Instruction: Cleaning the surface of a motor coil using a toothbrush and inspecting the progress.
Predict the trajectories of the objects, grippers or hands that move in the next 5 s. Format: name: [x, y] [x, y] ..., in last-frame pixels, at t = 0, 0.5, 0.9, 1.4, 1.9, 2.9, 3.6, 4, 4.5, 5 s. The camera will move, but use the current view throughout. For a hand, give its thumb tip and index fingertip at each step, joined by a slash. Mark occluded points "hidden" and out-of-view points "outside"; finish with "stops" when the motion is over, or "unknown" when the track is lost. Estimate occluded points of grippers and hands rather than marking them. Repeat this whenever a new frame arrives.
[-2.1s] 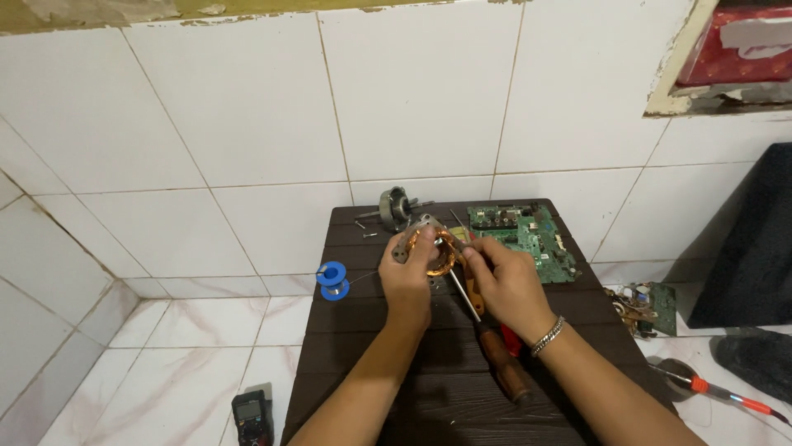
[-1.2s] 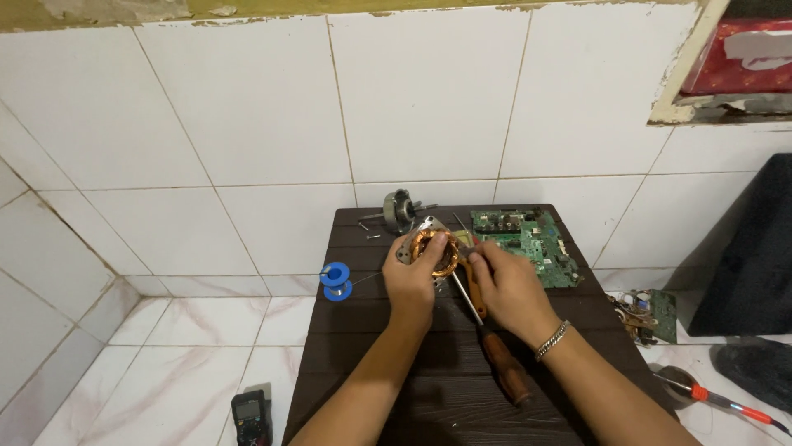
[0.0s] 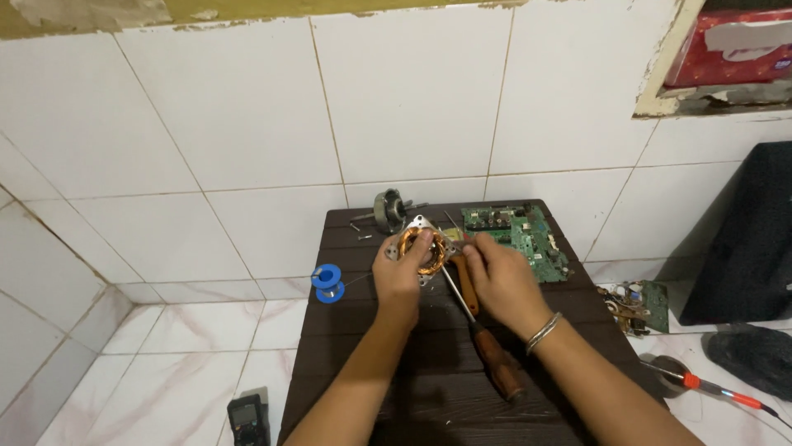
copper-wound motor stator coil: [421, 250] [427, 266] stops
left hand: [432, 229]/[417, 234] [438, 240]/[423, 250] [442, 245]/[424, 257] [435, 244]/[421, 256] [439, 245]/[424, 258] [433, 244]/[421, 256] [447, 249]/[431, 259] [445, 251]/[422, 250] [432, 249]/[426, 249] [432, 249]/[431, 247]
right hand: [465, 250]/[467, 253] [465, 267]/[471, 267] [461, 271]/[468, 273] [460, 274]/[465, 274] [463, 272]/[459, 268] [463, 271]/[472, 280] [467, 274]/[461, 267] [459, 276]/[466, 275] stops

